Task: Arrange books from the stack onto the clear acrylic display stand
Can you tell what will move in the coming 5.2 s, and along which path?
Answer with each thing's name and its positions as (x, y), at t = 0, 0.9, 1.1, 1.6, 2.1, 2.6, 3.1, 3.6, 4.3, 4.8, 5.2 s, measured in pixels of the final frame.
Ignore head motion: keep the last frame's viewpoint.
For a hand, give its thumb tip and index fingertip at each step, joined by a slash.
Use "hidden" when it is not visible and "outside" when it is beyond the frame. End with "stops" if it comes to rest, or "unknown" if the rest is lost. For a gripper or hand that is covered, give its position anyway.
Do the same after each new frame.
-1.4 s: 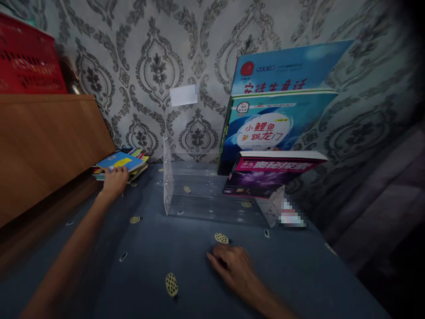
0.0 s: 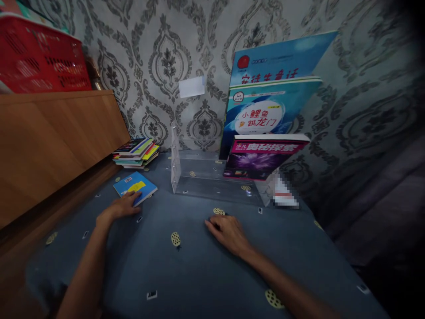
blue book with yellow cover design: (135, 188) (139, 193) (141, 198) (145, 209) (153, 220) (165, 229) (177, 235) (190, 246) (230, 273) (238, 277) (246, 273)
left hand: (135, 205)/(140, 193) (134, 181)/(130, 180) (136, 184)/(132, 182) (142, 192)/(137, 189) (149, 197)/(144, 200) (157, 202)/(153, 206) (167, 207)/(165, 209) (181, 208)/(181, 207) (229, 219)/(230, 220) (217, 260)/(218, 236) (232, 254)/(234, 231)
right hand: (207, 221)/(216, 235) (208, 222)/(216, 233) (207, 222)/(216, 234) (206, 224)/(213, 234) (207, 224)/(213, 233) (207, 222)/(213, 232) (213, 213)/(212, 218) (221, 225)/(218, 229) (245, 232)/(239, 233) (243, 235)/(237, 227) (254, 227)/(245, 219)

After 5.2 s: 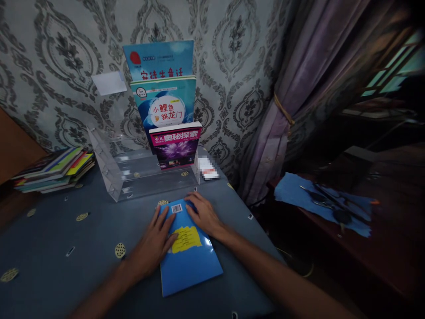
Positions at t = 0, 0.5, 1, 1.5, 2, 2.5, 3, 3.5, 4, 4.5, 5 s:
blue book with yellow cover design: (187, 245) (191, 232) (191, 231) (190, 231) (190, 229) (190, 230) (189, 231) (176, 235) (172, 238) (173, 238) (159, 234)
left hand: (175, 234)/(176, 214) (182, 222)/(182, 206) (181, 222)/(180, 206) (180, 222)/(180, 206) (187, 213)/(187, 202) (190, 211)/(190, 201) (189, 212)/(189, 200) (182, 217)/(187, 205) (194, 215)/(197, 205) (199, 218)/(198, 205) (188, 229)/(196, 214)
right hand: (188, 204)/(182, 201) (195, 197)/(190, 194) (196, 196)/(192, 191) (197, 196)/(191, 192) (197, 201)/(190, 197) (197, 201)/(191, 197) (196, 203)/(189, 195) (196, 202)/(191, 198) (198, 200)/(192, 196) (198, 200)/(192, 197) (193, 204)/(187, 204)

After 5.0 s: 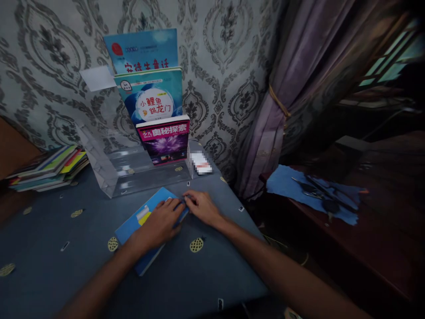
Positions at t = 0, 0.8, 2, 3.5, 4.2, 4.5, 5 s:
blue book with yellow cover design: (151, 227) (153, 219) stops
left hand: (180, 222)/(188, 207) (183, 213)/(180, 209) (183, 215)/(180, 210) (165, 213)/(163, 203) (165, 248)/(167, 230) (163, 244)/(168, 229) (164, 248)/(167, 231)
right hand: (185, 198)/(179, 198) (189, 190)/(184, 188) (186, 196)/(180, 194) (172, 196)/(165, 192) (173, 217)/(167, 210) (170, 218)/(166, 211) (165, 236)/(163, 209)

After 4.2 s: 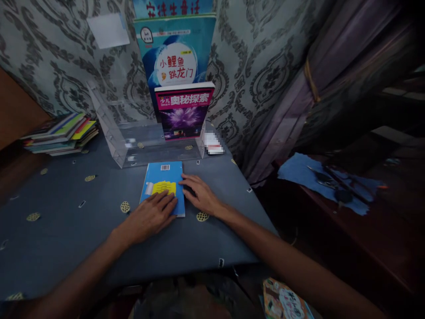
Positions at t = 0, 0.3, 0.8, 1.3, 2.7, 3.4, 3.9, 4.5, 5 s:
blue book with yellow cover design: (163, 189) (163, 188) (163, 189) (163, 189) (162, 188) (176, 164) (172, 192) stops
left hand: (175, 215)/(177, 200) (174, 211)/(178, 200) (174, 214)/(177, 201) (172, 216)/(178, 201) (158, 183)/(154, 174) (161, 172)/(159, 163) (156, 193)/(170, 183) (158, 176)/(162, 172) (158, 177)/(162, 171)
right hand: (183, 190)/(177, 183) (180, 191)/(176, 184) (175, 205)/(174, 182) (176, 214)/(173, 183) (178, 219)/(173, 183) (194, 175)/(192, 172) (192, 182)/(183, 181) (184, 179)/(177, 174) (185, 171)/(179, 165)

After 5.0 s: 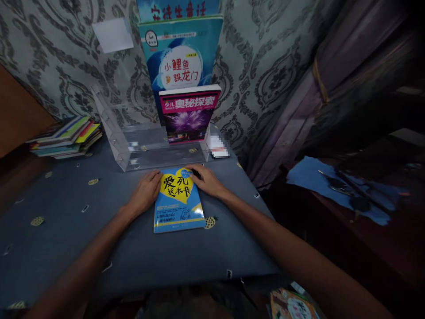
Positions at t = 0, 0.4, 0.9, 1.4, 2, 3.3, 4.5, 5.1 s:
blue book with yellow cover design: (178, 198) (179, 199) (178, 200) (178, 201) (177, 200) (171, 202) (163, 200) (165, 202)
left hand: (161, 181)/(165, 175) (171, 177)/(181, 174) (179, 173)/(191, 170) (176, 175)/(187, 171) (172, 176)/(184, 173) (193, 190)/(189, 182) (186, 191)/(185, 190) (177, 179)/(175, 173)
right hand: (189, 175)/(183, 169) (193, 170)/(186, 164) (193, 168)/(185, 162) (192, 169)/(185, 164) (192, 169)/(184, 167) (194, 164)/(187, 162) (196, 166)/(189, 162) (186, 183)/(180, 176)

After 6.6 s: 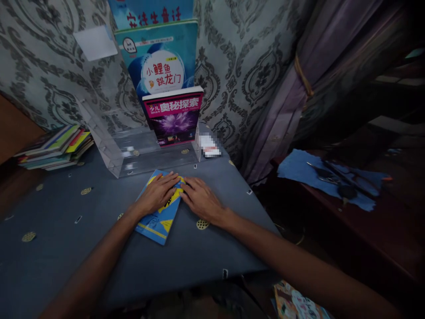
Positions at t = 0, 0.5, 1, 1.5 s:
left hand: (175, 189)/(181, 179) (173, 182)/(177, 173) (168, 182)/(183, 177) (170, 184)/(184, 176)
right hand: (180, 193)/(177, 186) (182, 180)/(175, 177) (183, 203)/(173, 194) (183, 200)/(172, 191)

